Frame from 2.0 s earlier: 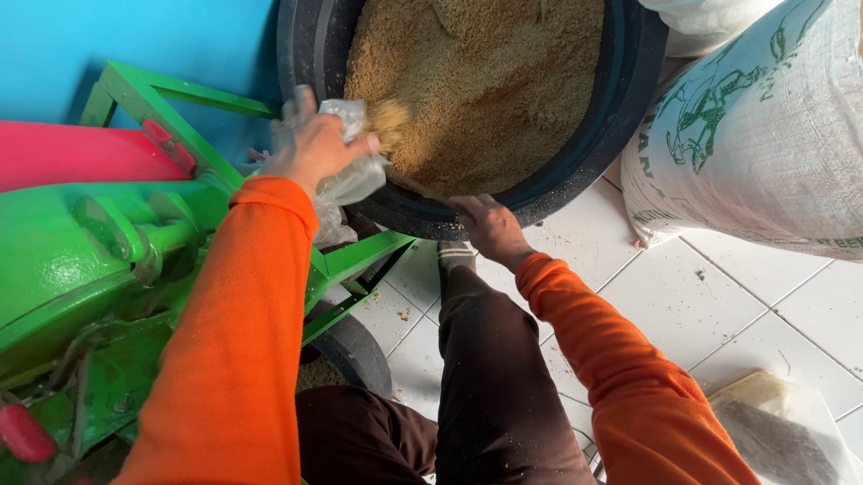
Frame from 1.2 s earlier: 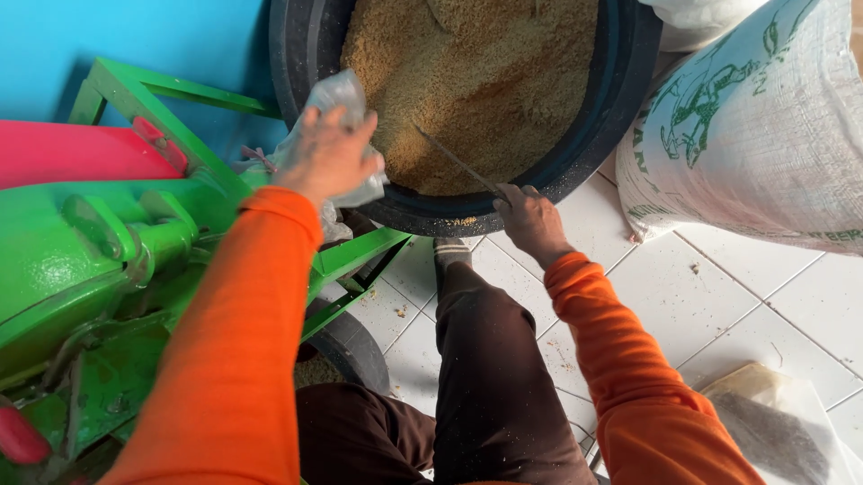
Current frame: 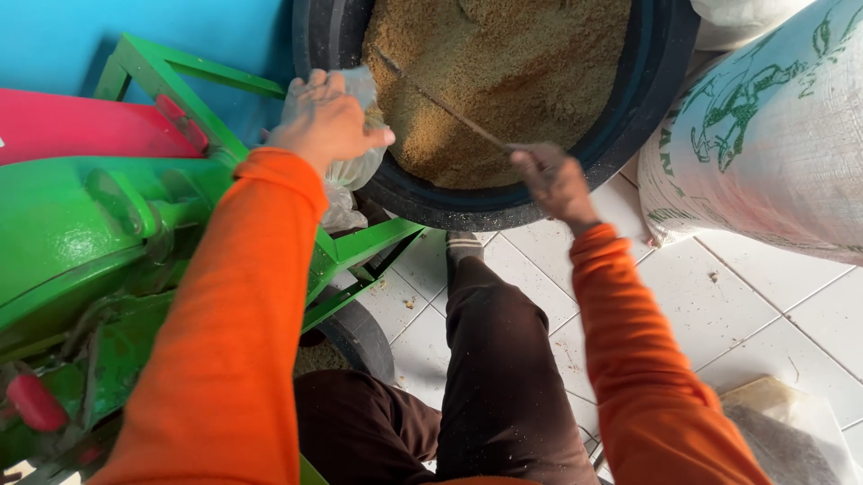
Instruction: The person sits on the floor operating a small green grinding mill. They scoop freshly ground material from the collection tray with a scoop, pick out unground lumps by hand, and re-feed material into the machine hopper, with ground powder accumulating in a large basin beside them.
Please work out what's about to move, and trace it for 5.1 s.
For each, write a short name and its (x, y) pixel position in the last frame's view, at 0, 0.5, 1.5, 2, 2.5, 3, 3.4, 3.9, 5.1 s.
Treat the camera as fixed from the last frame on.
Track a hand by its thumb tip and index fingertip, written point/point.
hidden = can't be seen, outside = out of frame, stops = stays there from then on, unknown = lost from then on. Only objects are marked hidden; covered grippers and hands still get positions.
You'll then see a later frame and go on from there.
wooden spatula: (456, 116) (409, 139) (443, 98) (451, 94) (451, 116) (464, 116) (472, 116) (460, 189) (538, 47)
left hand: (392, 130)/(354, 114) (361, 123)/(348, 110) (368, 123)/(370, 113) (396, 137)/(382, 117) (396, 116)/(376, 57) (393, 113)/(364, 68) (400, 115)/(369, 69) (403, 141)/(402, 83) (405, 393)/(416, 291)
right hand: (503, 143)/(500, 147) (411, 105)/(432, 108) (471, 40)/(473, 50) (491, 26)/(494, 36) (482, 63)/(490, 70) (499, 82)/(510, 84) (520, 94)/(530, 99) (475, 181)/(482, 181) (550, 115)/(569, 57)

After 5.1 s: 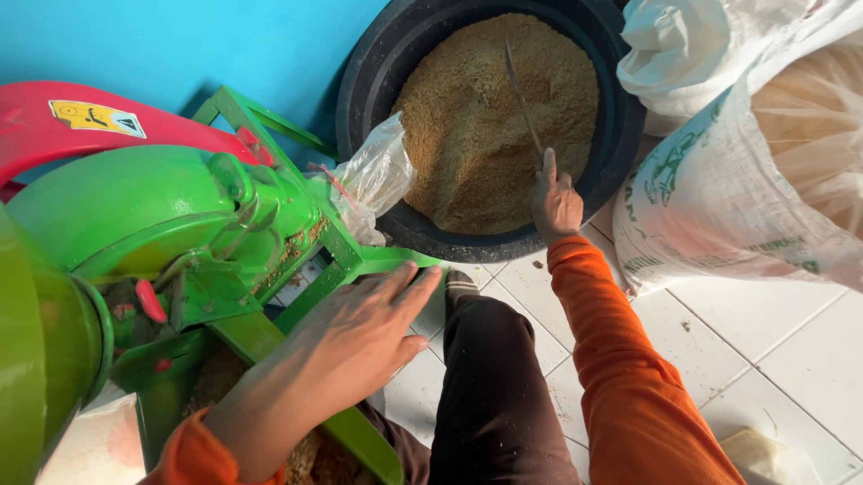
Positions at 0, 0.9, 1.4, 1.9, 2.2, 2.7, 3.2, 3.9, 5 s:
wooden spatula: (529, 119) (515, 156) (260, 396) (235, 468) (235, 468) (235, 468) (235, 468) (262, 390) outside
left hand: (419, 346)/(434, 265) outside/(200, 479) outside outside outside outside outside outside outside
right hand: (538, 167)/(551, 125) (609, 232)/(592, 202) (380, 439)/(310, 459) outside outside outside outside outside outside

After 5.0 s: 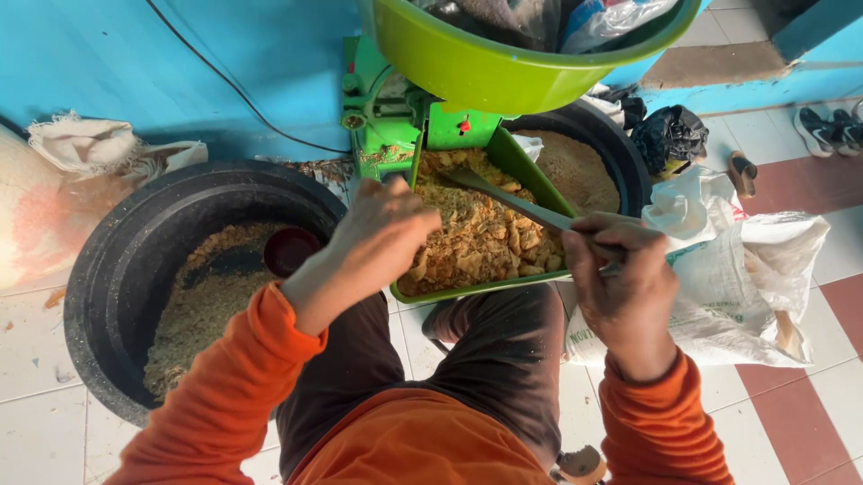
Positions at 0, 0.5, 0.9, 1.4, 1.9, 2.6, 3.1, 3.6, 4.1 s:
wooden spatula: (529, 209) (531, 205) (498, 213) (529, 197) (548, 204) (538, 197) (588, 213) (494, 201) (587, 220)
left hand: (413, 231)/(422, 236) (423, 144)/(445, 141) (450, 226)/(453, 216) (451, 243)/(451, 220) (461, 263)/(471, 260) (455, 259)/(465, 256) (424, 156)/(451, 137) (435, 284)/(432, 253) (414, 264)/(412, 267)
right hand: (556, 229)/(595, 228) (583, 236)/(622, 237) (521, 249)/(550, 247) (565, 239)/(595, 237) (606, 228)/(638, 225) (582, 229)/(607, 229) (658, 238)/(687, 246) (512, 239)/(534, 234) (647, 238)/(689, 236)

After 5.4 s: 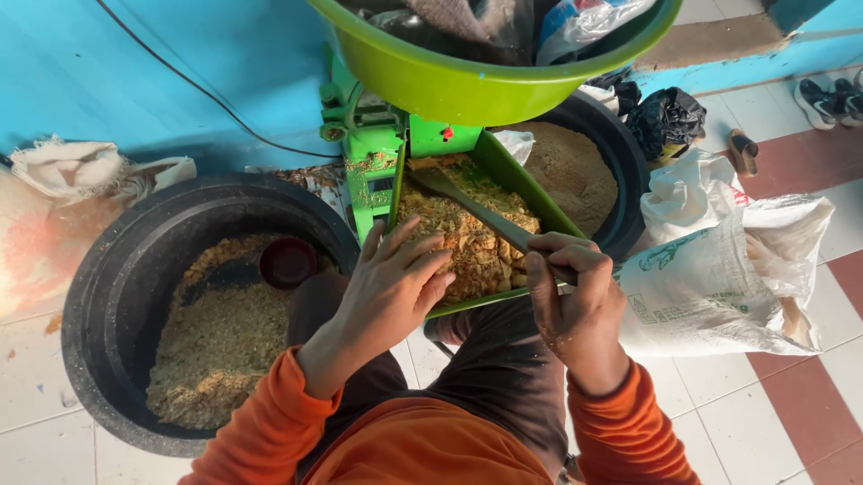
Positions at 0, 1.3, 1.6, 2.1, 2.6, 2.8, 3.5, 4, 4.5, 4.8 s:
wooden spatula: (492, 220) (563, 214) (518, 206) (502, 206) (563, 226) (563, 230) (579, 244) (570, 258) (542, 257) (509, 247)
left hand: (447, 279)/(444, 258) (465, 277)/(458, 250) (463, 284)/(458, 264) (455, 274)/(428, 233) (455, 260)/(435, 260) (406, 197)/(430, 193) (422, 184)/(430, 189) (431, 186)/(434, 179) (423, 172)/(425, 162) (278, 256)/(279, 241)
right hand: (539, 259)/(571, 260) (614, 235)/(647, 231) (552, 242)/(572, 240) (532, 242)/(551, 237) (629, 258)/(662, 260) (629, 263)/(660, 265) (655, 288)/(686, 296) (672, 315)/(717, 319) (623, 314)/(659, 308) (558, 296)/(587, 283)

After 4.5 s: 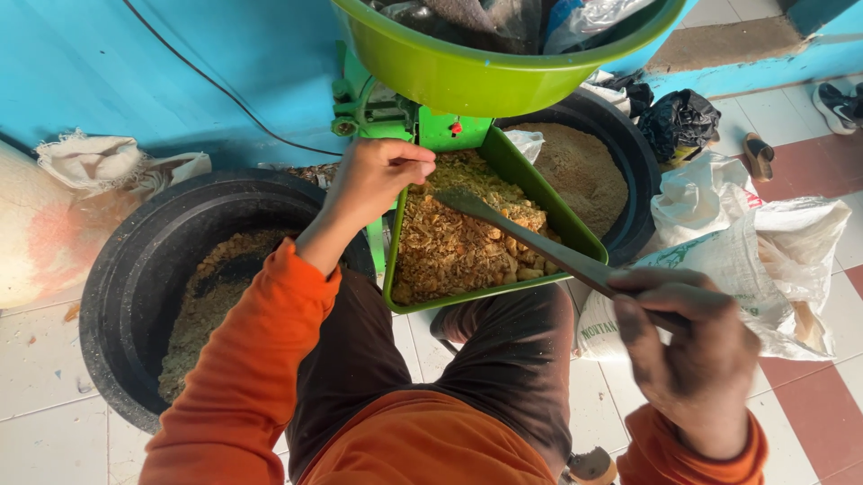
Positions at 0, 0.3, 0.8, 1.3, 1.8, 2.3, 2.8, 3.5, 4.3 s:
wooden spatula: (546, 248) (514, 238) (499, 217) (498, 202) (517, 200) (577, 221) (562, 217) (524, 196) (514, 207)
left hand: (431, 166)/(433, 157) (288, 247)/(289, 233) (232, 441)/(226, 455) (229, 432)/(220, 433) (284, 293)/(268, 267) (493, 237)/(481, 213) (443, 199)/(429, 197) (418, 179)/(428, 181) (416, 210)/(419, 201)
right hand: (626, 305)/(663, 300) (562, 287)/(591, 274) (532, 242)/(562, 242) (535, 237)/(555, 236) (564, 247)/(579, 244) (634, 250)/(661, 244) (601, 236)/(627, 236) (573, 240)/(595, 240) (541, 237)/(569, 235)

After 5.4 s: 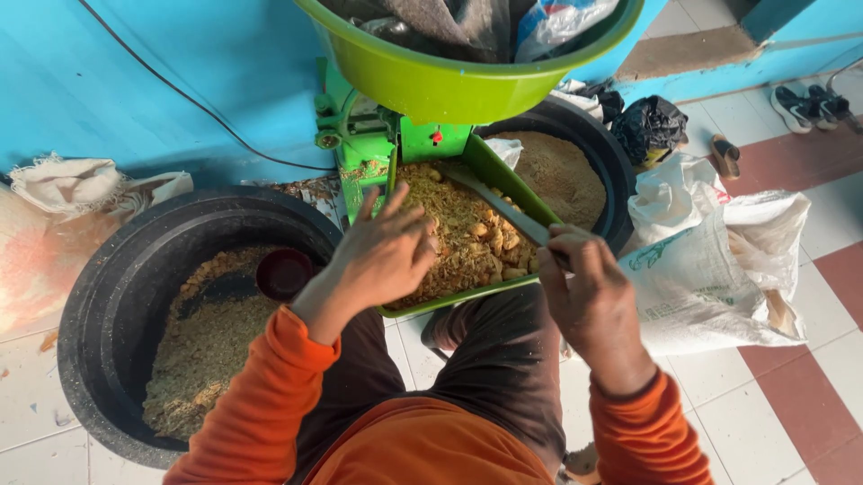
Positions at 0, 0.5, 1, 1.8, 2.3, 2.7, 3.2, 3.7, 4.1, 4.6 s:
wooden spatula: (510, 213) (490, 204) (521, 213) (488, 212) (481, 199) (555, 215) (493, 203) (525, 217) (481, 227) (484, 223)
right hand: (549, 256)/(562, 252) (514, 243)/(517, 228) (577, 253)/(576, 238) (526, 257)/(524, 235) (508, 230)/(504, 213) (613, 258)/(613, 236) (518, 241)/(518, 224) (581, 257)/(575, 231) (534, 276)/(526, 252) (519, 276)/(510, 243)

